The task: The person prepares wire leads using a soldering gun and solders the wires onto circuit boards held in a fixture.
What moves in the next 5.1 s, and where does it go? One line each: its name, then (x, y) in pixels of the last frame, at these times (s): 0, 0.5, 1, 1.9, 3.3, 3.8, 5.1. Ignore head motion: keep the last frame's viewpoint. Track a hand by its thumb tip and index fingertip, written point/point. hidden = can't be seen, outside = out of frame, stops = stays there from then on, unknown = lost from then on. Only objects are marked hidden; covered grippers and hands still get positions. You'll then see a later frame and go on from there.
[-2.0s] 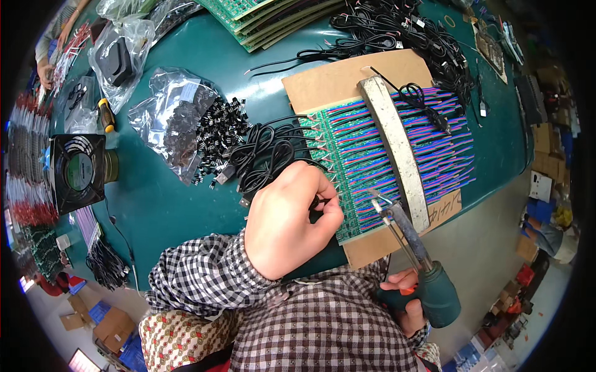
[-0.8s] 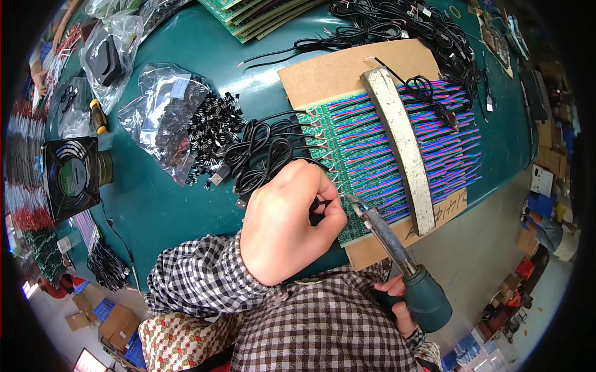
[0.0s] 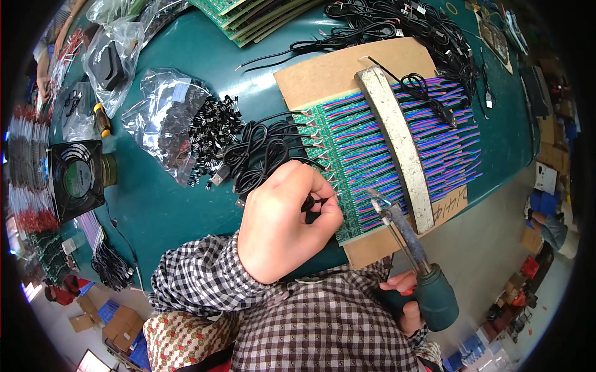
green soldering gun: (428, 276) (429, 276) (420, 278) (419, 278) (478, 251) (500, 244) (499, 211)
bundled black USB cable: (310, 206) (311, 212) (311, 211) (311, 213) (301, 215) hidden (284, 204)
bundled black USB cable: (422, 93) (422, 93) (422, 93) (422, 93) (422, 93) (443, 103) (363, 256)
left hand: (327, 205)/(322, 197) (332, 203)/(324, 205) (334, 201)/(324, 205) (335, 202)/(324, 206) (328, 214)/(319, 203) (415, 96)/(430, 88) (402, 270)/(403, 265)
right hand: (401, 313)/(402, 280) (411, 308)/(403, 276) (387, 308)/(393, 289) (385, 308)/(393, 286) (475, 272)/(459, 235) (499, 256)/(489, 226) (439, 239)/(465, 194)

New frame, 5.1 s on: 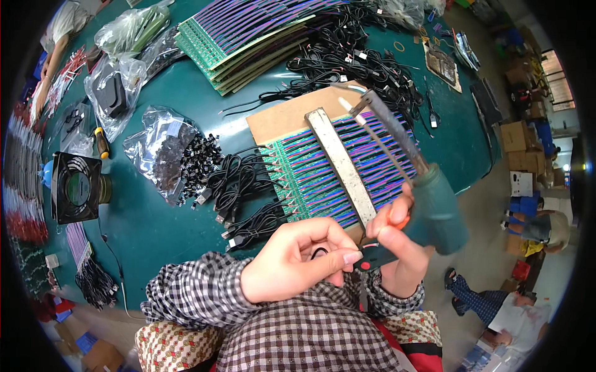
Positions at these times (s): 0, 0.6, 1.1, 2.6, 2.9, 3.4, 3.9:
green soldering gun: (432, 200) (424, 205) (421, 205) (425, 240) (418, 254) (413, 255) (388, 242)
bundled black USB cable: (319, 253) (322, 264) (318, 266) (280, 219) (285, 222) (291, 251) (287, 265)
left hand: (352, 258)/(354, 257) (354, 252)/(352, 244) (350, 250)/(348, 244) (289, 217)/(289, 213) (293, 220)/(292, 216) (311, 248)/(309, 243) (311, 264)/(313, 257)
right hand: (381, 231)/(399, 193) (372, 238)/(390, 193) (366, 241)/(388, 193) (425, 260)/(404, 228) (412, 280)/(397, 248) (378, 281)/(372, 259) (330, 268)/(345, 254)

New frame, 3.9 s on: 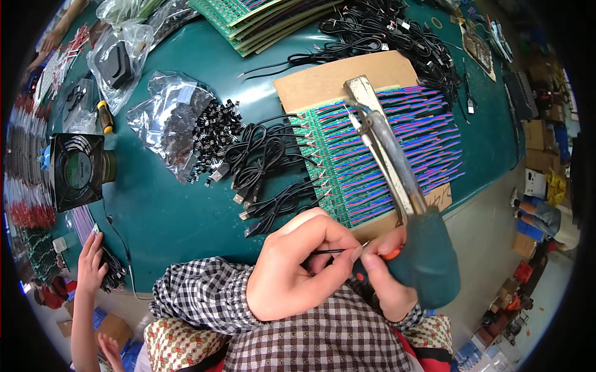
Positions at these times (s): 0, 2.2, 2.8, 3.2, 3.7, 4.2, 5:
green soldering gun: (426, 237) (409, 276) (419, 272) (416, 277) (406, 280) (408, 280) (472, 237)
bundled black USB cable: (317, 256) (321, 196) (318, 208) (323, 213) (320, 211) (320, 210) (317, 230)
left hand: (345, 257)/(349, 249) (322, 205)/(323, 198) (324, 210)/(324, 204) (329, 209)/(326, 205) (326, 211)/(322, 204) (327, 211)/(323, 205) (327, 229)/(311, 209)
right hand: (362, 259)/(380, 246) (384, 307)/(389, 280) (399, 306)/(393, 277) (392, 309)/(389, 288) (377, 312)/(390, 276) (382, 312)/(389, 279) (475, 255)/(454, 221)

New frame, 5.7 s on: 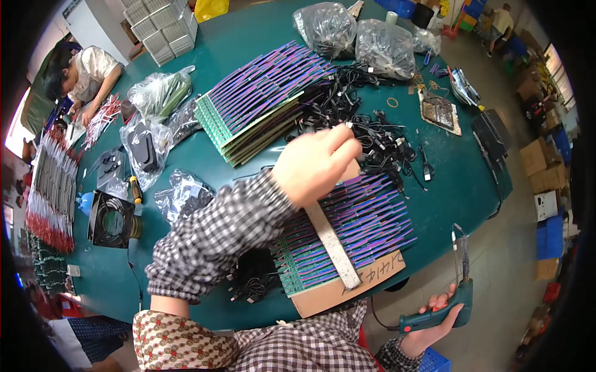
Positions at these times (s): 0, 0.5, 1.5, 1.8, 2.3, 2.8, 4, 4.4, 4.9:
green soldering gun: (460, 296) (456, 283) (398, 262) (402, 267) (396, 293) (387, 289) (432, 308) (454, 323) (410, 324)
bundled black USB cable: (359, 135) (327, 220) (319, 307) (292, 311) (295, 312) (286, 319) (273, 285) (278, 296) (277, 281)
left hand: (342, 164)/(353, 153) (301, 259)/(309, 248) (320, 298)/(324, 291) (317, 301)/(319, 293) (322, 300)/(322, 294) (316, 318)/(318, 313) (287, 282)/(284, 278) (292, 294)/(289, 292) (287, 279)/(285, 276)
right hand: (460, 303)/(451, 284) (459, 292)/(444, 268) (346, 289)/(361, 263) (356, 291)/(366, 273) (338, 310)/(357, 293) (334, 314)/(352, 300) (414, 324)/(420, 293) (454, 332)/(449, 307) (398, 347)/(398, 309)

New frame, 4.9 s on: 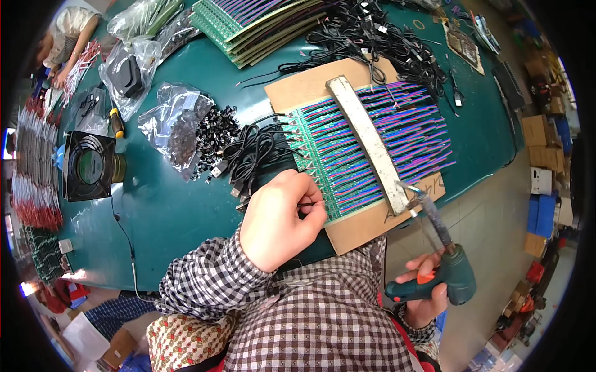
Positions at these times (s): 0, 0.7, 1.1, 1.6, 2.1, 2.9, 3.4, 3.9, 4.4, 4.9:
green soldering gun: (453, 262) (427, 262) (420, 265) (418, 267) (411, 270) (408, 270) (406, 275) (408, 274) (406, 275) (414, 269)
right hand: (445, 289)/(437, 244) (417, 290)/(400, 270) (406, 292)/(392, 277) (403, 294)/(390, 281) (387, 299)/(385, 286) (385, 296)/(388, 278) (373, 305)/(384, 278) (374, 303)/(383, 283) (374, 303)/(381, 288) (385, 297)/(389, 282)

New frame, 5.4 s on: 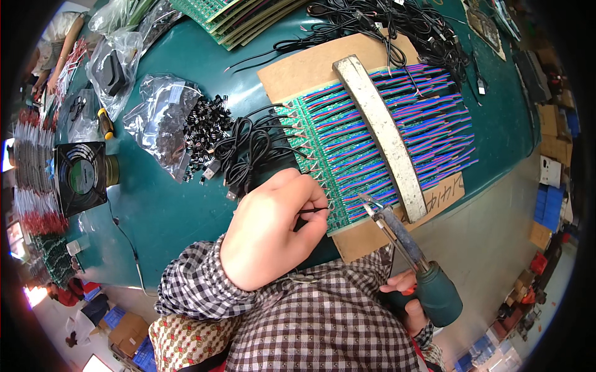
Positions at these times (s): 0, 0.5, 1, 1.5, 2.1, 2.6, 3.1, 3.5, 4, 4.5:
green soldering gun: (430, 275) (443, 218) (425, 191) (426, 199) (425, 209) (455, 263) (429, 283) (426, 284) (426, 282) (416, 288)
right hand: (411, 305)/(402, 277) (453, 248)/(417, 199) (430, 240)/(389, 171) (425, 248)/(391, 178) (417, 260)/(388, 190) (443, 302)/(437, 238) (404, 316)/(399, 290) (401, 317)/(397, 290) (400, 316)/(397, 289) (382, 318)/(387, 296)

